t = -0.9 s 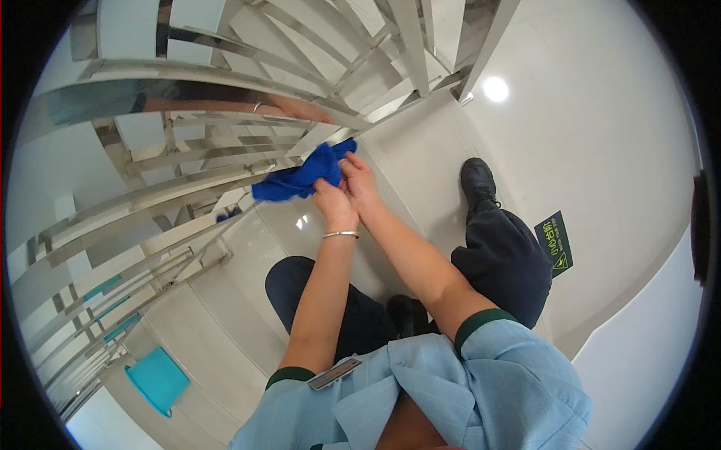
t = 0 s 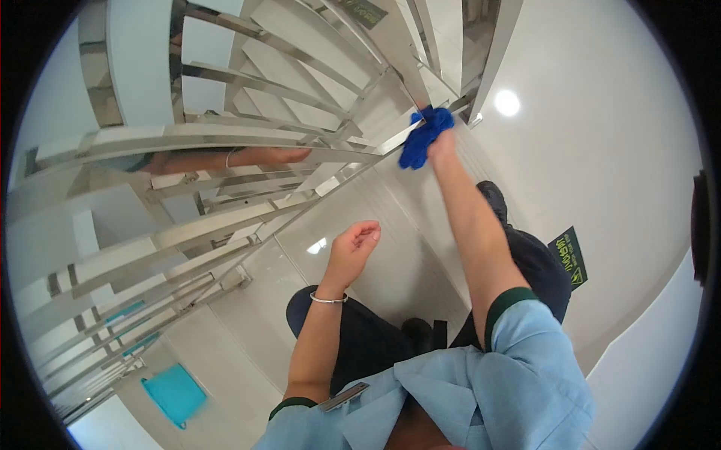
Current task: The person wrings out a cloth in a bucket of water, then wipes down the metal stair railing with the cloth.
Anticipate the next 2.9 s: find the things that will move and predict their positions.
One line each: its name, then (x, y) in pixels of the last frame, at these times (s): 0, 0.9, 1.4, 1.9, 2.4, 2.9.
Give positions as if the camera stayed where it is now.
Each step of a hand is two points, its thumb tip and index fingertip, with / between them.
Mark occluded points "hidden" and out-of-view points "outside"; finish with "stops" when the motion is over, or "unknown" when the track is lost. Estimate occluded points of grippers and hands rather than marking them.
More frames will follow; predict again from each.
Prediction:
blue cleaning cloth: (424, 136) (256, 257) (210, 291) (107, 364) hidden hidden
left hand: (378, 233)/(378, 223) (242, 267)/(244, 263) (201, 308)/(204, 294) (123, 377)/(123, 366) unknown
right hand: (437, 111)/(430, 111) (241, 258)/(235, 260) (210, 303)/(203, 279) (125, 391)/(89, 331) unknown

